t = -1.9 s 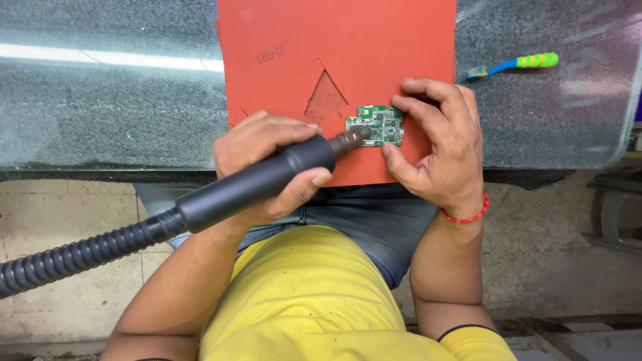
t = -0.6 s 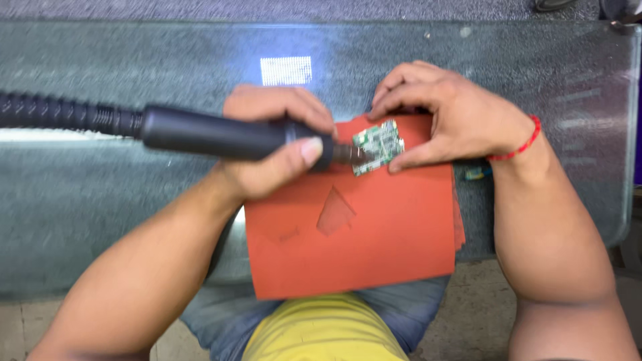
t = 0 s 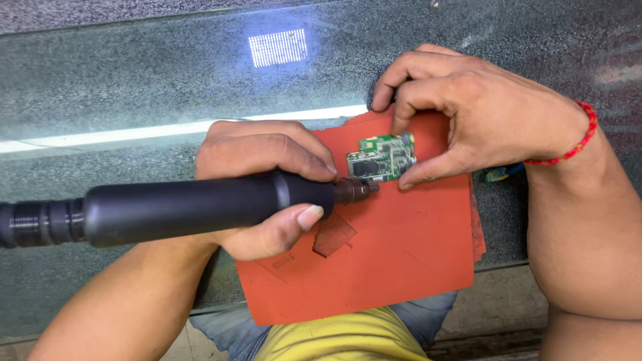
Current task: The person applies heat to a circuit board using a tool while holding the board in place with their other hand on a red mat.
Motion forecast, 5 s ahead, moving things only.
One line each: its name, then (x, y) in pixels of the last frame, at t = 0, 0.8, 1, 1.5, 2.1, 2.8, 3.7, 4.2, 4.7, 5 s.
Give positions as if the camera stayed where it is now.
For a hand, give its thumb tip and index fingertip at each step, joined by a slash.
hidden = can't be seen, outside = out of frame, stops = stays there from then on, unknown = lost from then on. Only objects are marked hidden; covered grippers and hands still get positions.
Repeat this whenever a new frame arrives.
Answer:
black hot air gun with hose: (219, 206) (233, 218) (226, 205) (229, 223) (234, 207) (232, 223) (221, 217) (222, 202) (222, 209) (217, 206)
small green circuit board: (382, 159) (392, 188) stops
left hand: (307, 207)/(311, 174) (320, 232)/(328, 196) (315, 201)/(320, 167) (319, 215)/(324, 180) (325, 219)/(329, 183) (324, 227)/(327, 188) (320, 208)/(314, 180) (315, 205)/(314, 177) (312, 220)/(316, 188) (308, 225)/(316, 191)
right hand: (409, 186)/(406, 133) (396, 124)/(400, 113) (395, 125)/(400, 114) (391, 127)/(400, 113) (390, 125)/(405, 114) (387, 127)/(400, 114) (388, 128)/(397, 115) (393, 128)/(402, 115) (384, 127)/(393, 116) (382, 128)/(390, 116)

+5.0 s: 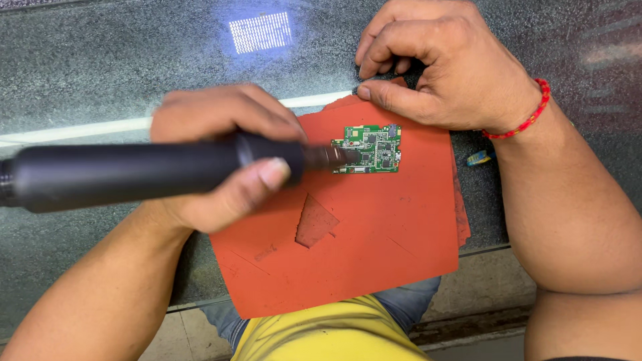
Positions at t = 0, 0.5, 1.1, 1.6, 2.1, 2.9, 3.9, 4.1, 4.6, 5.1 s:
black hot air gun with hose: (175, 169) (175, 181) (178, 175) (166, 187) (175, 163) (188, 176) (181, 190) (187, 173) (209, 169) (210, 190)
small green circuit board: (367, 149) (367, 149) (362, 139) (367, 144) (367, 145) (369, 147) (368, 153) (377, 155) (384, 158) (380, 155)
left hand: (280, 190)/(289, 154) (279, 187)/(283, 155) (282, 170)/(284, 135) (273, 170)/(272, 137) (282, 151)/(276, 120) (293, 179)/(294, 138) (280, 200)/(285, 166) (271, 159)/(269, 129) (295, 170)/(289, 133) (286, 192)/(279, 153)
right hand: (365, 90)/(373, 75) (363, 100)/(371, 81) (394, 164)/(366, 121) (397, 170)/(396, 116) (395, 170)/(389, 116) (398, 171)/(391, 119) (397, 178)/(390, 122) (396, 184)/(391, 129) (401, 182)/(401, 132) (402, 179)/(393, 124)

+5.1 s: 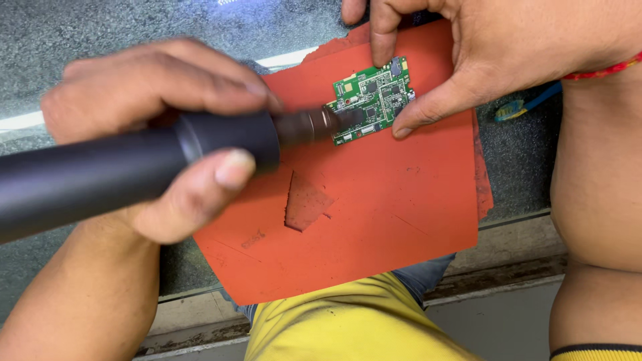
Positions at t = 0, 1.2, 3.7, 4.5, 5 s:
black hot air gun with hose: (135, 167) (153, 173) (157, 170) (184, 197) (165, 198)
left hand: (241, 163)/(234, 110) (249, 169)/(242, 113) (253, 172)/(264, 134) (274, 191)/(277, 144) (260, 194)/(257, 138)
right hand: (404, 132)/(391, 59) (402, 141)/(389, 73) (419, 161)/(393, 117) (416, 155)/(388, 113) (418, 142)/(394, 90)

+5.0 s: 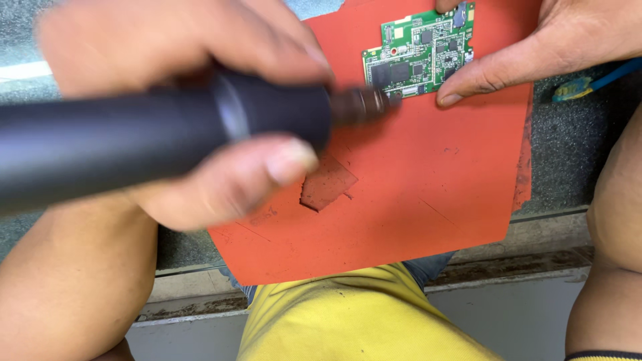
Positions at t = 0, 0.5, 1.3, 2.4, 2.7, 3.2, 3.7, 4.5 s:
black hot air gun with hose: (166, 135) (112, 127) (140, 125) (140, 110) (156, 121) (142, 128) (157, 126) (184, 131)
small green circuit board: (419, 54) (433, 52) (442, 52) (449, 50) (446, 51) (449, 50) (451, 43) (455, 43)
left hand: (286, 142)/(288, 68) (297, 82)/(277, 7) (300, 103)/(291, 24) (308, 106)/(302, 20) (317, 107)/(308, 28) (294, 141)/(310, 58) (326, 160)/(331, 77) (345, 158)/(343, 81)
right hand: (459, 102)/(442, 33) (464, 93)/outside (472, 100)/(505, 5) (479, 96)/(518, 2) (473, 96)/(505, 3) (473, 99)/(504, 2) (475, 93)/outside (471, 94)/(509, 2)

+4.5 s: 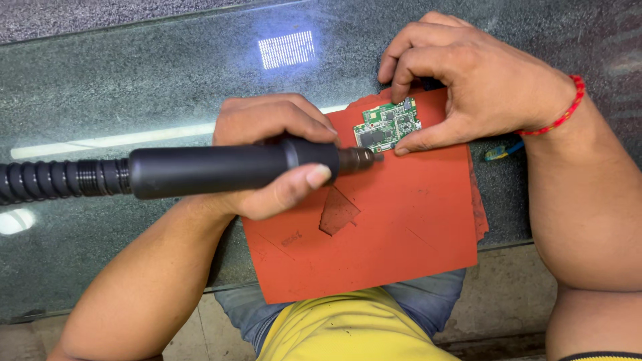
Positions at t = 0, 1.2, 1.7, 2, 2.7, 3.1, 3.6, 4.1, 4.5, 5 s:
black hot air gun with hose: (243, 167) (236, 156) (242, 164) (238, 161) (227, 153) (240, 167) (231, 156) (232, 161) (218, 152) (222, 151)
left hand: (325, 177)/(321, 142) (317, 152)/(314, 118) (328, 180)/(324, 145) (322, 167)/(320, 132) (299, 129)/(297, 107) (321, 172)/(321, 135) (309, 135)/(304, 117) (318, 159)/(307, 125) (292, 126)/(286, 103) (307, 145)/(301, 119)
right hand: (406, 153)/(407, 105) (403, 160)/(404, 106) (401, 160)/(403, 105) (402, 162)/(406, 107) (402, 161)/(402, 108) (403, 159)/(404, 105) (401, 159)/(407, 105) (400, 153)/(408, 99) (399, 151)/(407, 98) (398, 144)/(380, 96)

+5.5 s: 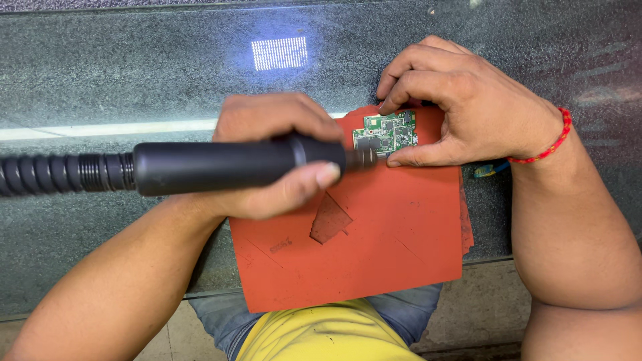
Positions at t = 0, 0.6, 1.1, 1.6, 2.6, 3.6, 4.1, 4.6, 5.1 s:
black hot air gun with hose: (248, 164) (249, 161) (250, 163) (234, 154) (241, 169) (232, 168) (231, 171) (216, 150) (237, 156)
left hand: (329, 186)/(328, 150) (337, 185)/(332, 150) (333, 170)/(322, 143) (317, 152)/(313, 117) (319, 176)/(316, 145) (322, 189)/(319, 158) (318, 161)/(308, 144) (304, 136)/(297, 112) (324, 167)/(316, 139)

